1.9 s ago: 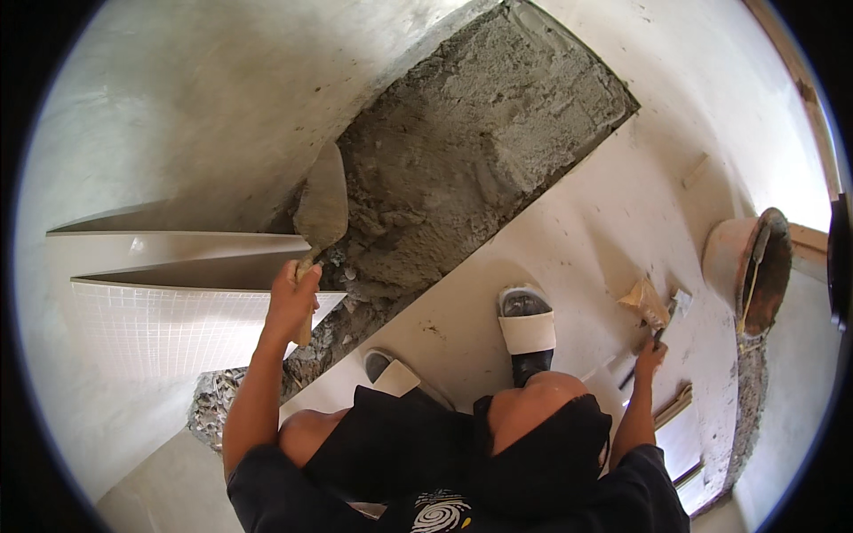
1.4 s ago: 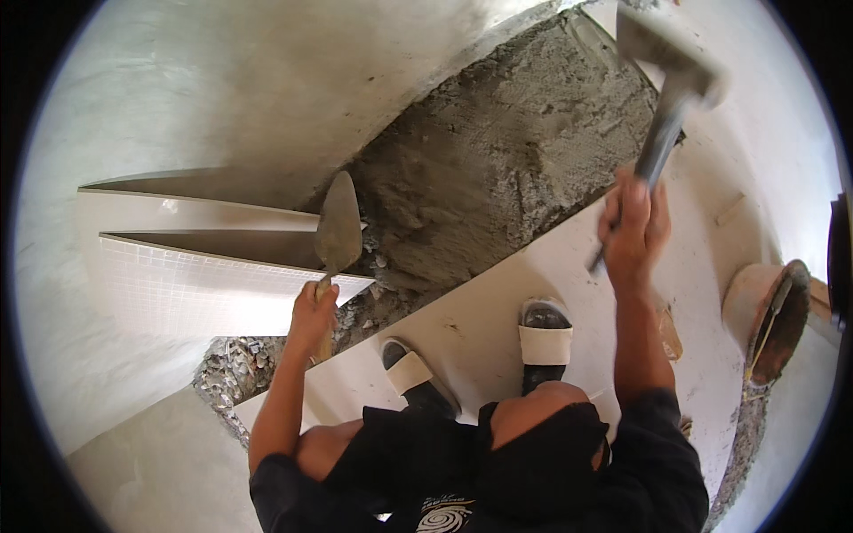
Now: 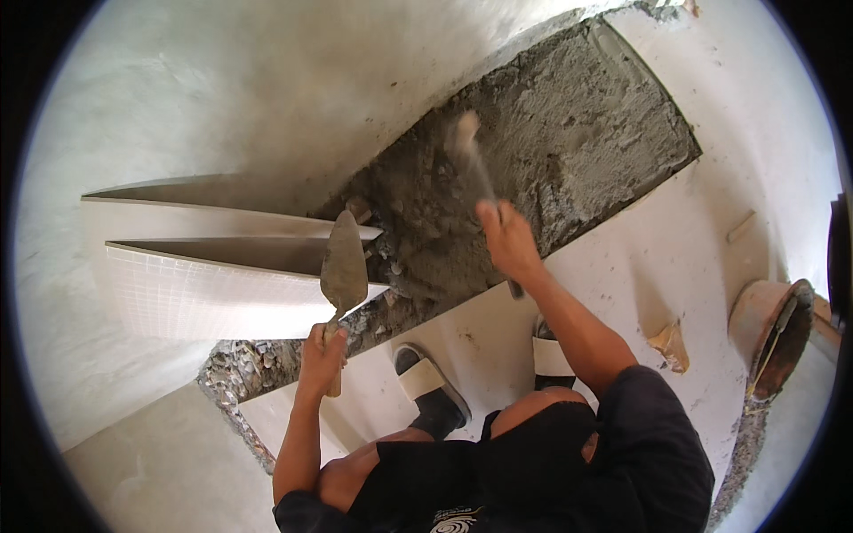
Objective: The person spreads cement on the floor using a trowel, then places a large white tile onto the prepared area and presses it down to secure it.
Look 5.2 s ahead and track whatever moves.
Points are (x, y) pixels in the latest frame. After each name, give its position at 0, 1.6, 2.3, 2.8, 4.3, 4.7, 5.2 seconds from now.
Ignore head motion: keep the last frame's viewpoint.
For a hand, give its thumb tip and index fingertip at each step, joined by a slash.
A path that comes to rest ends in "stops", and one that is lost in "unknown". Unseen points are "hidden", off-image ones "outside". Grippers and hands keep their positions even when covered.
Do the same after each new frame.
pointed steel trowel with wooden handle: (343, 288) (342, 306) (365, 261) (533, 221) (475, 198) (494, 150) (469, 213)
hammer with dark handle: (485, 187) (456, 187) (632, 280) (688, 337) (656, 357) stops
left hand: (342, 331)/(339, 333) (342, 348)/(337, 351) (360, 308)/(354, 309) (520, 286)/(499, 263) (391, 384)/(379, 363) (378, 370)/(373, 353) (379, 362)/(376, 349)
right hand: (484, 207)/(492, 224) (459, 203)/(475, 226) (619, 314)/(626, 312) (675, 343)/(686, 349) (501, 200)/(524, 194) (515, 169)/(533, 181) (481, 228)/(504, 241)

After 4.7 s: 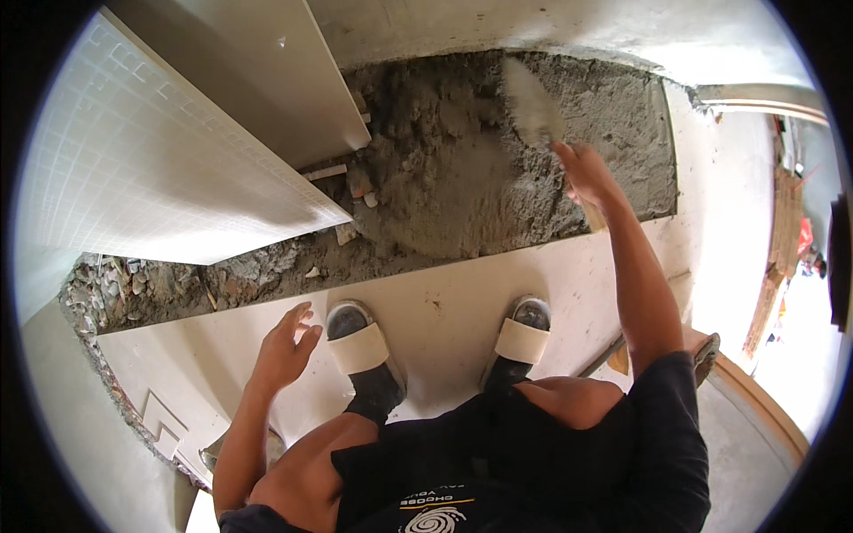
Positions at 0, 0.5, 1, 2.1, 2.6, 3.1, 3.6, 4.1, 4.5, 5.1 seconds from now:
pointed steel trowel with wooden handle: (540, 123) (493, 169) (549, 127) (544, 119) (500, 113) (532, 107) (503, 147) (461, 198) (379, 203) (318, 261)
hammer with dark handle: (602, 358) (602, 358) (602, 358) (602, 358) (602, 358) (602, 358) (602, 358) (602, 358) (606, 350) (666, 232)
right hand: (556, 151)/(558, 169) (507, 191)/(517, 214) (565, 155)/(571, 170) (573, 142)/(582, 148) (521, 136)/(533, 140) (557, 134)/(573, 143) (535, 179)/(554, 184) (473, 291)/(483, 251) (589, 358)/(596, 368) (627, 261)/(616, 258)

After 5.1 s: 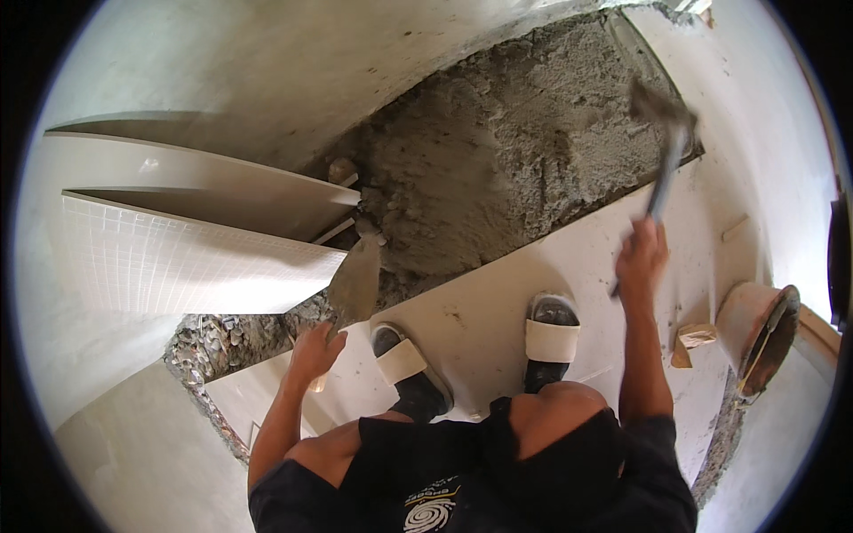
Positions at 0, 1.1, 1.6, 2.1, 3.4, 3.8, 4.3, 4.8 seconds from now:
pointed steel trowel with wooden handle: (350, 296) (356, 343) (363, 341) (365, 344) (363, 340) (365, 336) (364, 331) (364, 328)
hammer with dark handle: (664, 180) (442, 147) (483, 124) (424, 156) (444, 154) (408, 176) (445, 155) (437, 158)
left hand: (344, 336)/(330, 337) (355, 379)/(348, 389) (360, 377)/(353, 385) (360, 379)/(352, 387) (364, 380)/(357, 390) (363, 376)/(354, 384) (363, 371)/(356, 381) (365, 368)/(357, 379)
right hand: (641, 228)/(631, 229) (447, 166)/(463, 185) (477, 154)/(486, 175) (432, 178)/(452, 197) (431, 179)/(448, 194) (422, 197)/(444, 206) (438, 177)/(449, 197) (435, 177)/(454, 192)

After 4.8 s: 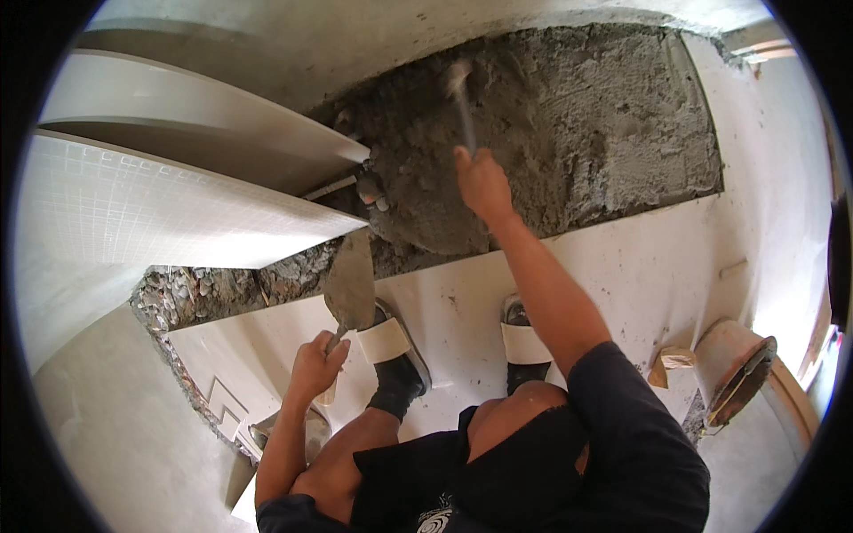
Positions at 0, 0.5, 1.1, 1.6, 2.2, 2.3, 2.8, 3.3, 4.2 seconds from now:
pointed steel trowel with wooden handle: (349, 300) (357, 273) (548, 197) (625, 207) (502, 123) (458, 117) (504, 96) (614, 92) (686, 122)
hammer with dark handle: (468, 129) (531, 156) (642, 343) (643, 352) stops
left hand: (347, 344)/(336, 354) (351, 318)/(342, 324) (511, 247)/(484, 221) (617, 261)/(605, 253) (337, 332)/(334, 315) (347, 325)/(346, 313) (351, 297)/(355, 288) (349, 296)/(351, 289) (352, 305)/(352, 299)
right hand: (458, 148)/(472, 168) (526, 191)/(539, 201) (622, 357)/(632, 361) (625, 272)/(605, 260) (487, 158)/(497, 158) (448, 163)/(463, 145) (532, 135)/(549, 128) (621, 124)/(634, 125) (692, 143)/(690, 145)

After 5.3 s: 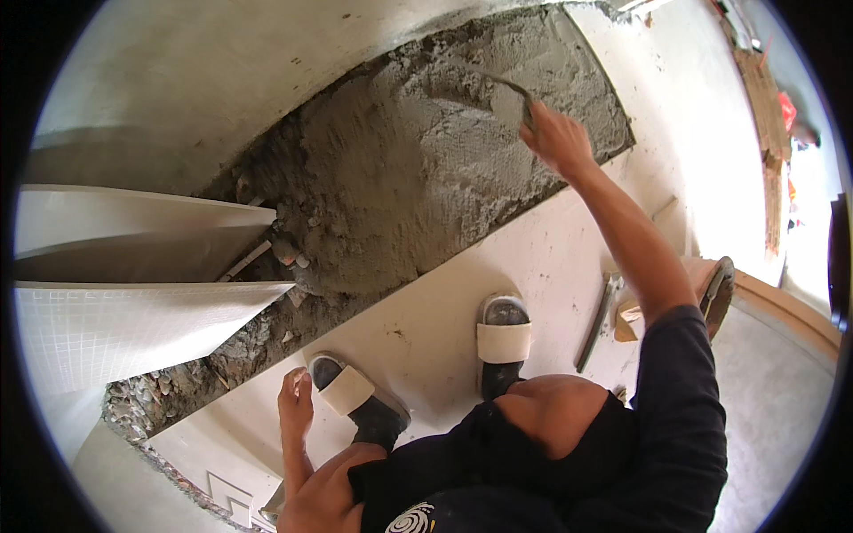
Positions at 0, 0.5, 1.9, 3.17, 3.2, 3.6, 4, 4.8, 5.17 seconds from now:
pointed steel trowel with wooden handle: (504, 96) (522, 128) (588, 149) (612, 149) (606, 150) (613, 73) (573, 41) (489, 67) (381, 129)
right hand: (522, 128)/(535, 118) (537, 165)/(549, 156) (594, 176)/(598, 187) (615, 165)/(607, 183) (610, 167)/(604, 185) (606, 102)/(616, 107) (572, 78)/(577, 76) (503, 117)/(508, 108) (412, 179)/(414, 153)

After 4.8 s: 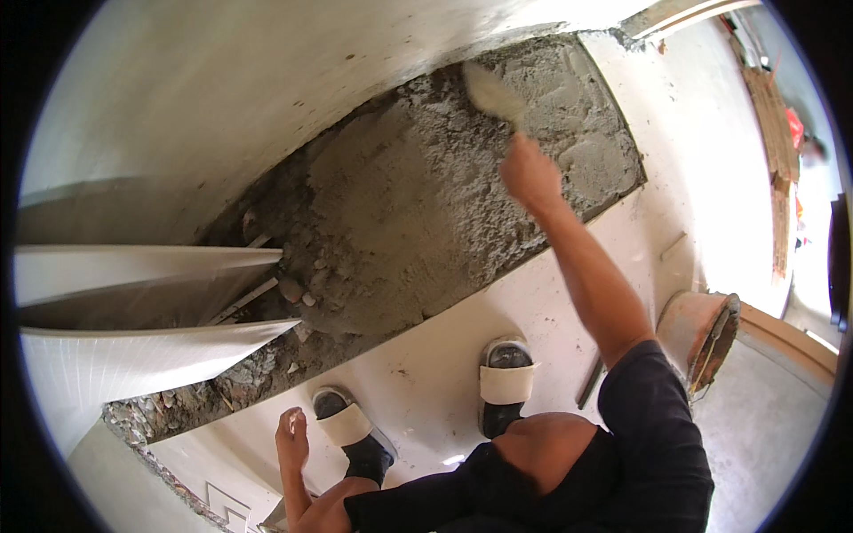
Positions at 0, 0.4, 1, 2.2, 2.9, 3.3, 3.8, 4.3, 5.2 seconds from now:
pointed steel trowel with wooden handle: (501, 104) (389, 170) (454, 192) (611, 252) (413, 339) (460, 256) (377, 273) (409, 308) (348, 319)
left hand: (301, 416)/(298, 411) (296, 409)/(294, 401) (284, 396)/(283, 386) (337, 358)/(343, 349) (308, 358)/(320, 345) (311, 351)/(321, 341) (295, 354)/(305, 345) (285, 350)/(295, 340) (277, 361)/(279, 350)
right hand: (514, 157)/(519, 147) (420, 224)/(423, 196) (470, 256)/(482, 239) (623, 304)/(634, 294) (473, 368)/(492, 358) (471, 316)/(490, 297) (375, 342)/(392, 325) (391, 363)/(413, 350) (360, 366)/(379, 351)

